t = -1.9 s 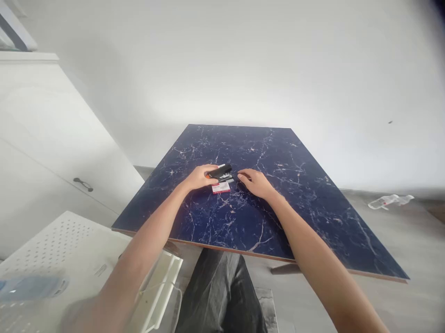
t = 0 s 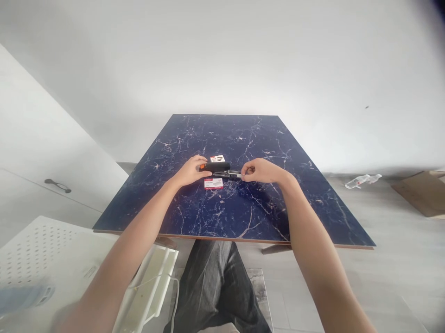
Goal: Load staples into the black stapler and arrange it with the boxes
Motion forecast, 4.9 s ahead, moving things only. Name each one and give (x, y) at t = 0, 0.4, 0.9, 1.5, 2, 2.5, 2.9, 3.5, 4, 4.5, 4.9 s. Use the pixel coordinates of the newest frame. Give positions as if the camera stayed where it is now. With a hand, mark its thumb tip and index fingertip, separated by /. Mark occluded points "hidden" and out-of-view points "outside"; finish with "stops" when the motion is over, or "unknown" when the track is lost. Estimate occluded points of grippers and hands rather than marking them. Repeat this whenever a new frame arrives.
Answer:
left hand: (212, 172)/(211, 167) (213, 176)/(212, 169) (215, 177)/(213, 169) (214, 177)/(213, 168) (215, 177)/(213, 167) (214, 177)/(213, 168) (214, 177)/(212, 168) (214, 177)/(212, 170) (209, 176)/(208, 171) (201, 173)/(202, 167) (207, 174)/(205, 169)
right hand: (244, 178)/(243, 179) (242, 178)/(242, 177) (241, 177)/(242, 177) (242, 177)/(241, 178) (241, 177)/(241, 178) (240, 177)/(239, 177) (240, 175)/(241, 177) (243, 164)/(240, 165) (234, 170)/(234, 171) (232, 172)/(232, 170) (240, 168)/(240, 168)

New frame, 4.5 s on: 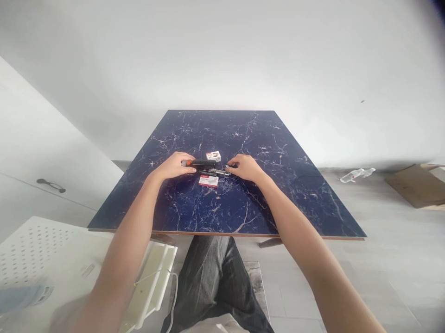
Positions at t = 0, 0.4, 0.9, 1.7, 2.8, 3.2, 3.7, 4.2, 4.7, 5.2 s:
black stapler: (204, 166) (208, 165) (210, 165) (210, 165) (210, 165) (209, 166) (208, 165) (209, 165) (220, 162) (220, 166)
red and white staple box: (209, 180) (209, 180) (209, 180) (209, 180) (209, 180) (209, 180) (209, 180) (209, 180) (209, 180) (199, 170)
left hand: (197, 170)/(198, 164) (203, 170)/(201, 166) (205, 170)/(203, 166) (205, 170)/(203, 166) (204, 172)/(203, 166) (205, 172)/(203, 166) (205, 171)/(202, 168) (206, 170)/(203, 167) (219, 174)/(218, 166) (203, 178)/(199, 174)
right hand: (228, 169)/(228, 166) (237, 164)/(236, 164) (233, 159)/(232, 159) (229, 169)/(225, 170) (241, 171)/(244, 173) (230, 178)/(237, 181) (224, 176)/(229, 179) (223, 175)/(227, 178) (229, 165)/(235, 169) (229, 167)/(234, 169)

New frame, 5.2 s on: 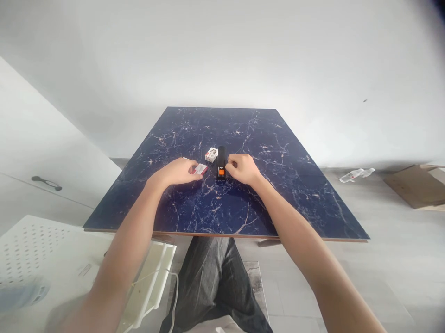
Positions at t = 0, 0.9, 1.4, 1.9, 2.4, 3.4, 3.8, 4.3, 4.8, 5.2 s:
red and white staple box: (200, 169) (210, 175) stops
red and white staple box: hidden hidden (184, 167) (199, 161) (211, 169) stops
left hand: (203, 177)/(199, 173) (199, 167)/(205, 160) (180, 174)/(194, 162) (200, 169)/(200, 156) (209, 179)/(213, 164) (211, 182)/(212, 164) (207, 159)/(211, 151) (210, 160)/(213, 149) (212, 177)/(212, 151) (211, 182)/(212, 159)
right hand: (230, 166)/(236, 169) (230, 167)/(235, 170) (230, 167)/(235, 170) (230, 168)/(235, 170) (229, 167)/(234, 170) (230, 168)/(234, 171) (230, 168)/(234, 171) (230, 169)/(235, 171) (227, 171)/(235, 171) (221, 172)/(232, 171)

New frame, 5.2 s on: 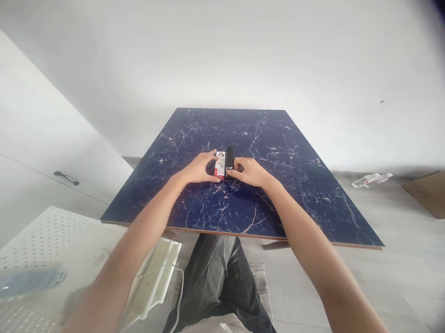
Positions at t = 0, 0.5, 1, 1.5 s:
black stapler: (230, 161) (236, 156) (297, 140) hidden
red and white staple box: (220, 177) (229, 170) hidden hidden
red and white staple box: (220, 168) (227, 165) (287, 149) hidden
small white printed box: (220, 156) (227, 153) (287, 140) (295, 140)
left hand: (219, 181)/(220, 159) (228, 178)/(229, 150) (287, 161)/(286, 135) (289, 155)/(283, 135)
right hand: (229, 172)/(240, 171) (236, 167)/(243, 166) (300, 151)/(297, 146) (303, 145)/(301, 142)

